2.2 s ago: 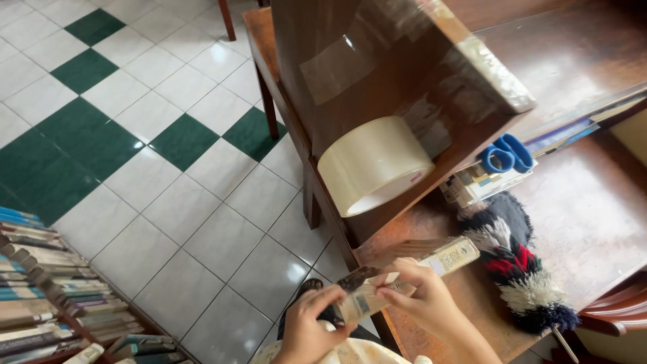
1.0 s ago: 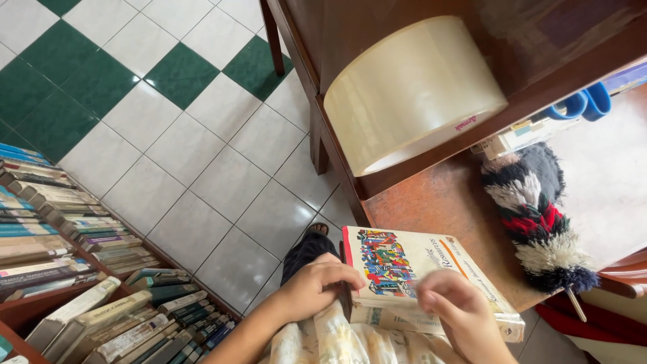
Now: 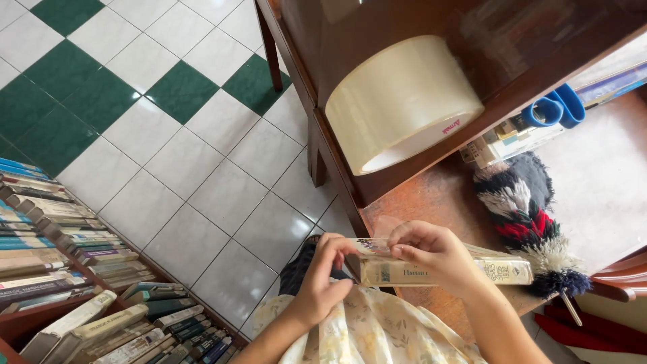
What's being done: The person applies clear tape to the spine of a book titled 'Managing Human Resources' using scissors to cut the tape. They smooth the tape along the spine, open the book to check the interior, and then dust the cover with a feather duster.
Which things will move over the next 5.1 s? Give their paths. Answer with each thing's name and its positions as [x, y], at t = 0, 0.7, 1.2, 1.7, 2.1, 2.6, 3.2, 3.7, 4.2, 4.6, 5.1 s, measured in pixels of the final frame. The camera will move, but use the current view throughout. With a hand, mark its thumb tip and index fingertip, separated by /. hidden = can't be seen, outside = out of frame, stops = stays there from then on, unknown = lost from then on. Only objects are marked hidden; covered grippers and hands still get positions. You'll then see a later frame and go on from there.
Managing Human Resources hardcover book: [443, 267] [443, 259] [446, 258] [443, 258] [440, 259] [424, 270] stops
strip of clear tape: [382, 238] [373, 251] [373, 252] [371, 253] [367, 256] [380, 265] [381, 281] [376, 284] [365, 289] stops
left hand: [344, 282]/[359, 256] [359, 263]/[352, 282] [370, 271]/[352, 280] [372, 275]/[351, 284] [352, 255]/[350, 259] [372, 269]/[365, 274] [365, 277]/[361, 279] [360, 276]/[355, 251] [352, 264]/[349, 271] [355, 270]/[349, 273] [351, 274]/[349, 272]
right hand: [394, 248]/[393, 247] [387, 248]/[385, 248] [388, 248]/[384, 245] [381, 245]/[379, 241] [382, 248]/[379, 245] [389, 287]/[389, 259] [395, 284]/[391, 275] [393, 281]/[391, 269] [378, 292]/[365, 276] [382, 314]/[367, 289] [391, 301]/[373, 288]

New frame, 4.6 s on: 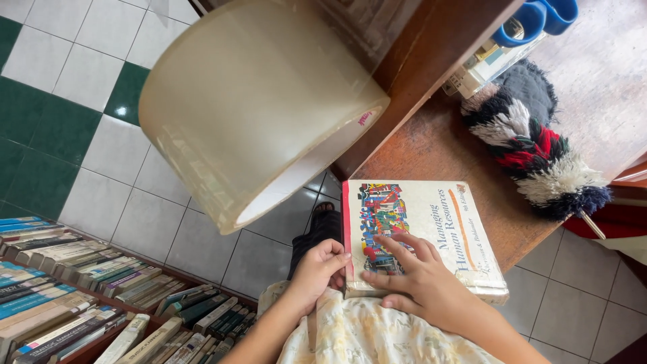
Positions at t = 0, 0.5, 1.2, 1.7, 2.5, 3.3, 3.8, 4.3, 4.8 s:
Managing Human Resources hardcover book: [419, 238] [420, 235] [422, 237] [423, 231] [442, 209] stops
left hand: [350, 255]/[345, 261] [348, 259]/[346, 257] [345, 272]/[350, 272] [365, 275]/[370, 274] [391, 260]/[409, 263] [382, 245]/[405, 245] [378, 254]/[401, 253] [385, 257]/[403, 259] [380, 259]/[398, 258]
right hand: [382, 305]/[363, 278] [389, 288]/[369, 276] [393, 305]/[365, 292] [510, 256]/[493, 255] [443, 289]/[439, 260] [415, 289]/[396, 256] [459, 288]/[460, 262] [460, 284]/[457, 260] [496, 283]/[487, 261]

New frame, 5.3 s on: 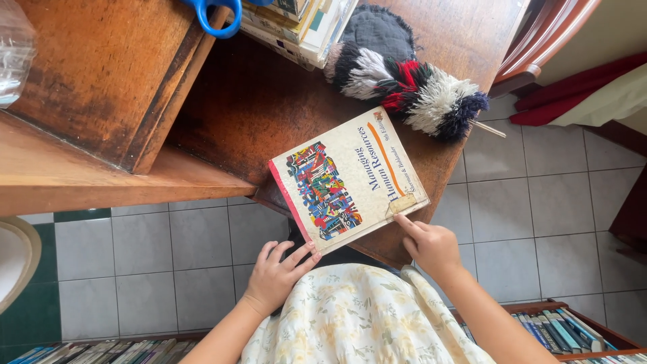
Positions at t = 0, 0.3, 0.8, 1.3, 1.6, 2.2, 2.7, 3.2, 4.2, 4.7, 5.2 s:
Managing Human Resources hardcover book: [349, 181] [347, 181] [347, 182] [348, 183] [346, 186] [357, 208] [351, 194] [355, 198] [360, 201] stops
left hand: [304, 262]/[317, 254] [304, 264]/[314, 257] [304, 266]/[314, 257] [290, 250]/[287, 227] [304, 238]/[313, 229] [293, 246]/[275, 216] [290, 231]/[267, 203] [295, 238]/[271, 208] [300, 249]/[277, 220] [311, 253]/[282, 229] [306, 240]/[276, 218]
right hand: [412, 233]/[397, 218] [436, 216]/[419, 205] [433, 222]/[421, 205] [426, 202]/[423, 189] [424, 204]/[417, 211] [450, 186]/[440, 161] [430, 156]/[427, 139] [438, 160]/[448, 150] [443, 165]/[450, 158] [416, 189]/[435, 143] [414, 185]/[437, 142]

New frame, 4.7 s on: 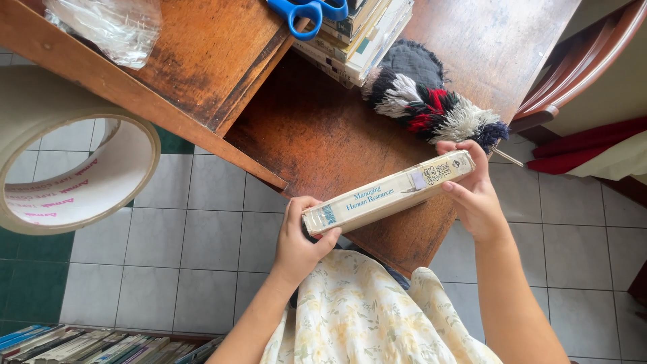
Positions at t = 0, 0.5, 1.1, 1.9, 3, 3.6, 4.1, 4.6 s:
Managing Human Resources hardcover book: [387, 196] [385, 193] [383, 194] [358, 192] [357, 200] [326, 191] stops
left hand: [338, 232]/[315, 208] [335, 220]/[311, 197] [336, 224]/[312, 207] [299, 207]/[294, 215] [320, 264]/[310, 232] [276, 236]/[281, 233] stops
right hand: [440, 184]/[460, 146] [437, 183]/[461, 147] [402, 197]/[462, 147] [425, 196]/[438, 171] [376, 231]/[373, 194] [361, 253]/[352, 246] [350, 258]/[344, 250] [368, 239]/[359, 230]

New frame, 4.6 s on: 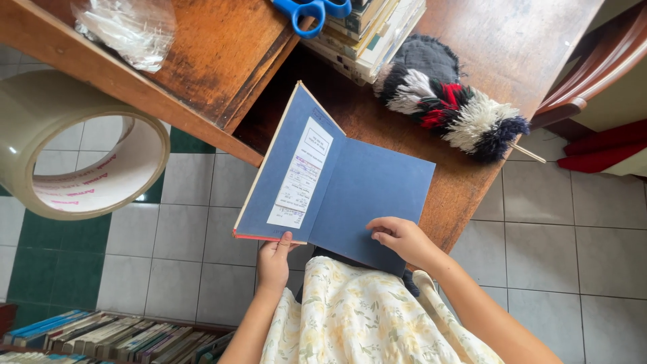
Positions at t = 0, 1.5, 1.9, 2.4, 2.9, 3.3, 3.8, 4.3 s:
Managing Human Resources hardcover book: [334, 190] [364, 198] [371, 207] [389, 199] [378, 217] [381, 217] [381, 221] [375, 223]
left hand: [287, 234]/[292, 230] [263, 247]/[278, 244] [320, 236]/[320, 236] [326, 233]/[328, 215] [312, 237]/[310, 216] [318, 239]/[317, 226] [300, 210]/[303, 200] [306, 243]/[303, 249]
right hand: [377, 237]/[368, 227] [421, 219]/[409, 219] [442, 236]/[435, 239] [515, 207]/[510, 197] [433, 219]/[442, 200] [443, 214]/[445, 197] [455, 225]/[443, 229] [510, 163]/[515, 141]

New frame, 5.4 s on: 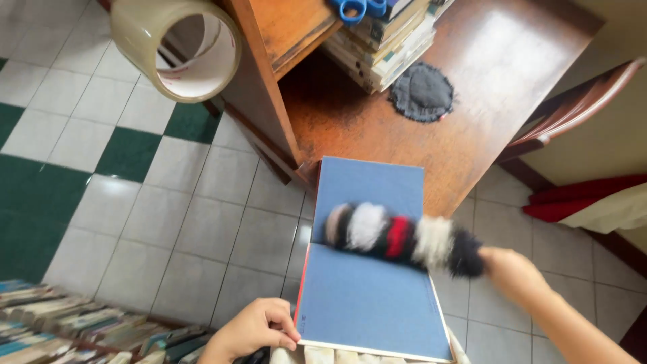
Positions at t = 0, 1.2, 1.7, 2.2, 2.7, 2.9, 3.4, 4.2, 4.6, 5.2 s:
Managing Human Resources hardcover book: [370, 258] [387, 241] [375, 207] [375, 212] [374, 210] [370, 215] [409, 184] [383, 199] [405, 177] [409, 175]
black, white and red duster: [398, 238] [419, 225] [386, 228] [366, 244] [369, 250] [414, 190] [405, 201] [484, 197] [439, 255] [427, 262]
left hand: [295, 348]/[296, 341] [331, 302]/[327, 297] [340, 237]/[332, 230] [369, 271]/[359, 257] [364, 268]/[363, 260] [365, 260]/[357, 249] [368, 226]/[337, 213] [373, 228]/[358, 199] [367, 232]/[352, 193] [359, 228]/[348, 196]
right hand: [488, 269]/[475, 265] [500, 265]/[487, 258] [450, 271]/[452, 270] [443, 272]/[438, 268] [450, 272]/[445, 268] [456, 257]/[458, 251] [519, 267]/[515, 264] [589, 299]/[580, 294] [564, 337]/[551, 311] [629, 321]/[621, 323]

